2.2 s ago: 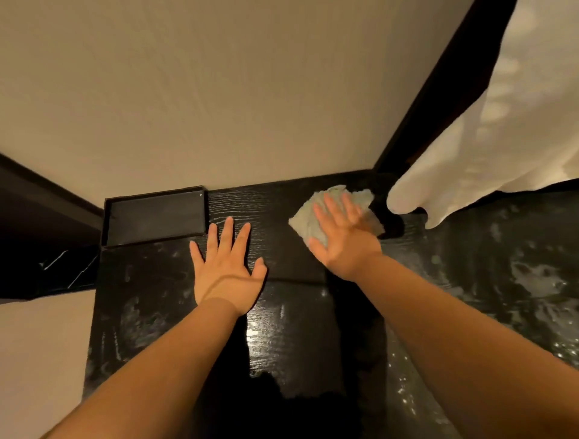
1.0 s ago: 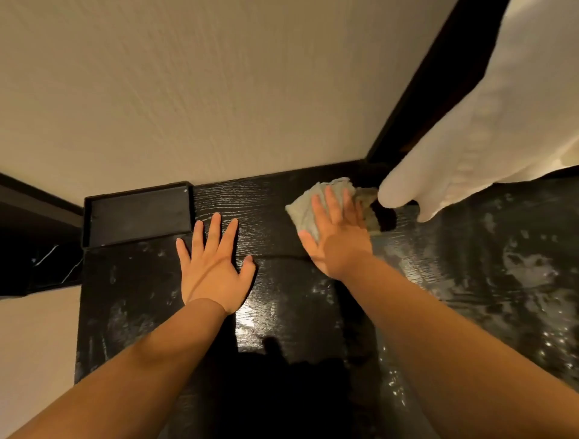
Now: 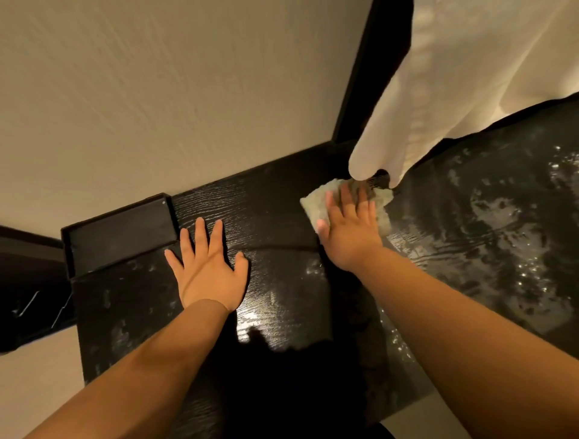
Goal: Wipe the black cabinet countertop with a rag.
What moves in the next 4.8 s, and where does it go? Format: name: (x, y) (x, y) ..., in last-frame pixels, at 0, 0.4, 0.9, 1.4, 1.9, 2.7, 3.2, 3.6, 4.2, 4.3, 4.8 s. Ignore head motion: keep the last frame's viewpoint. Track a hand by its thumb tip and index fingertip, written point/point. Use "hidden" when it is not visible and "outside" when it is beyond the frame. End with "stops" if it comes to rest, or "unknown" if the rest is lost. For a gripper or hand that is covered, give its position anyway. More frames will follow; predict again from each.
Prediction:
gray rag: (346, 209) (372, 214) (361, 233) (356, 254) (362, 260) (348, 317) (372, 340) (389, 349) (386, 379) (388, 381) (435, 357)
left hand: (239, 252)/(216, 221) (238, 252)/(216, 222) (246, 261)/(227, 227) (256, 278)/(245, 241) (261, 294)/(247, 253) (262, 299)/(246, 264) (317, 357)/(287, 313) (317, 353)/(288, 312) (317, 355)/(287, 313) (315, 354)/(287, 313) (388, 344)/(373, 301)
right hand: (324, 218)/(334, 191) (342, 223)/(360, 195) (330, 246)/(347, 213) (330, 268)/(345, 233) (331, 275)/(348, 240) (327, 352)/(326, 304) (352, 379)/(348, 331) (361, 383)/(368, 332) (358, 417)/(362, 361) (365, 420)/(363, 365) (407, 394)/(401, 346)

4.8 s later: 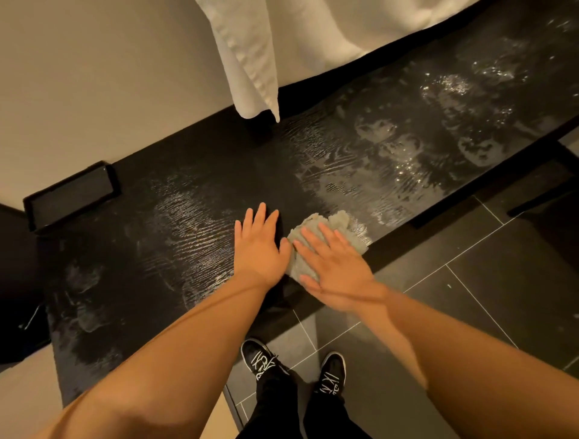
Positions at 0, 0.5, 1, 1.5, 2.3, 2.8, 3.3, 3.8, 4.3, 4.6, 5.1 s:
gray rag: (326, 244) (345, 223) (338, 213) (349, 210) (384, 169) (360, 169) (336, 171) (320, 161) (319, 177) (327, 174) (357, 174)
left hand: (283, 238)/(274, 211) (284, 236)/(272, 209) (284, 237)/(272, 209) (285, 236)/(271, 209) (295, 221)/(275, 204) (295, 222)/(274, 204) (298, 222)/(275, 204) (299, 221)/(274, 202) (299, 216)/(275, 203) stops
right hand: (304, 276)/(301, 243) (328, 251)/(325, 220) (319, 240)/(318, 211) (327, 236)/(329, 207) (367, 193)/(366, 166) (348, 195)/(341, 168) (331, 198)/(321, 170) (316, 186)/(301, 163) (322, 206)/(300, 186) (323, 202)/(307, 181) (351, 203)/(338, 176)

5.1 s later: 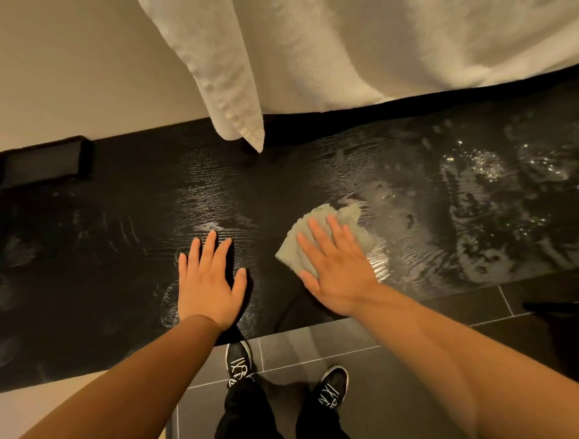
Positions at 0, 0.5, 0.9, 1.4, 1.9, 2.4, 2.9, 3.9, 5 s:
gray rag: (325, 239) (364, 255) (406, 263) (412, 264) (411, 249) (397, 249) (382, 248) (364, 243) (358, 213)
left hand: (241, 266)/(227, 240) (240, 267)/(226, 241) (321, 262)/(305, 228) (316, 261)/(304, 229) (316, 260)/(303, 228) (317, 260)/(303, 228) (319, 261)/(303, 227) (319, 262)/(303, 228) (292, 209)/(279, 184)
right hand: (304, 270)/(305, 233) (335, 279)/(346, 243) (380, 286)/(385, 251) (388, 293)/(387, 256) (389, 276)/(391, 240) (372, 279)/(375, 243) (360, 279)/(360, 241) (341, 273)/(343, 235) (338, 241)/(337, 208)

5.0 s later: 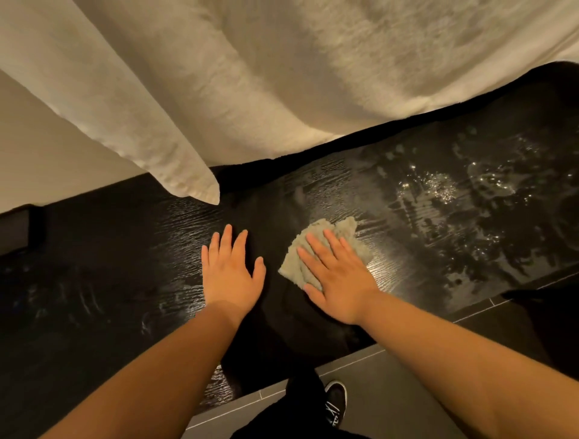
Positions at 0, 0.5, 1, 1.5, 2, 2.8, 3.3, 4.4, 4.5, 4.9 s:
gray rag: (324, 253) (311, 245) (306, 234) (311, 227) (307, 220) (311, 172) (316, 171) (341, 167) (342, 168) (353, 192)
left hand: (258, 257)/(242, 232) (255, 254)/(238, 228) (254, 255)/(238, 228) (257, 243)/(240, 222) (262, 235)/(246, 209) stops
right hand: (307, 285)/(303, 249) (296, 278)/(291, 242) (291, 265)/(286, 230) (292, 257)/(290, 220) (291, 258)/(285, 223) (290, 188)/(291, 165) (297, 184)/(297, 167) (318, 179)/(323, 153) (320, 183)/(325, 157) (340, 218)/(332, 188)

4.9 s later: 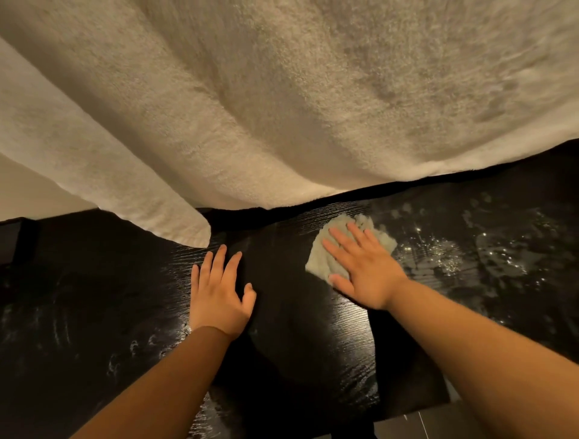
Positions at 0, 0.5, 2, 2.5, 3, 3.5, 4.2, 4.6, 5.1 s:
gray rag: (349, 248) (371, 253) (399, 223) (397, 228) (402, 249) (403, 267) (424, 264) (410, 312) (411, 337)
left hand: (248, 284)/(236, 254) (324, 264)/(317, 235) (328, 264)/(318, 232) (328, 263)/(318, 232) (329, 263)/(318, 233) (330, 264)/(318, 233) (331, 263)/(319, 232) (330, 262)/(320, 232) (347, 308)/(333, 270)
right hand: (332, 275)/(329, 240) (351, 282)/(345, 246) (383, 248)/(376, 214) (385, 260)/(375, 225) (384, 280)/(380, 244) (381, 294)/(384, 256) (396, 283)/(404, 249) (387, 343)/(388, 300) (386, 368)/(389, 321)

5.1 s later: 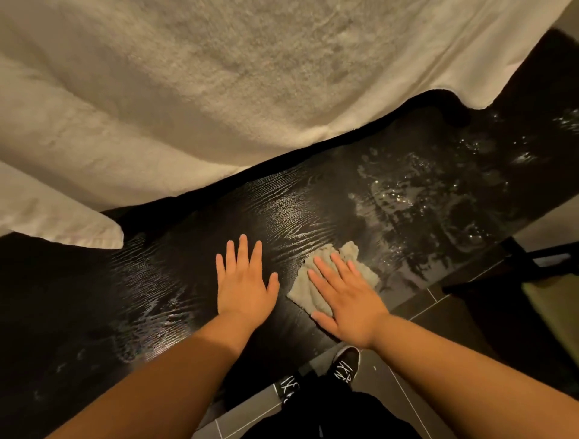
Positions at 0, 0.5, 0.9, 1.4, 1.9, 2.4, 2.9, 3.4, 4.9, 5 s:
gray rag: (331, 280) (343, 288) (350, 290) (356, 301) (384, 283) (428, 261) (429, 246) (416, 237) (404, 220) (407, 214)
left hand: (273, 271)/(255, 241) (274, 273)/(257, 242) (274, 273)/(258, 242) (273, 302)/(259, 273) (295, 305)/(271, 281) (341, 274)/(318, 248) (340, 274)/(317, 248) (338, 274)/(316, 248) (338, 272)/(313, 244) (337, 272)/(313, 243)
right hand: (314, 312)/(312, 272) (327, 321)/(325, 282) (321, 313)/(334, 276) (327, 320)/(342, 281) (360, 307)/(365, 269) (404, 278)/(407, 247) (408, 261)/(411, 233) (399, 257)/(397, 229) (391, 244)/(382, 213) (389, 230)/(388, 201)

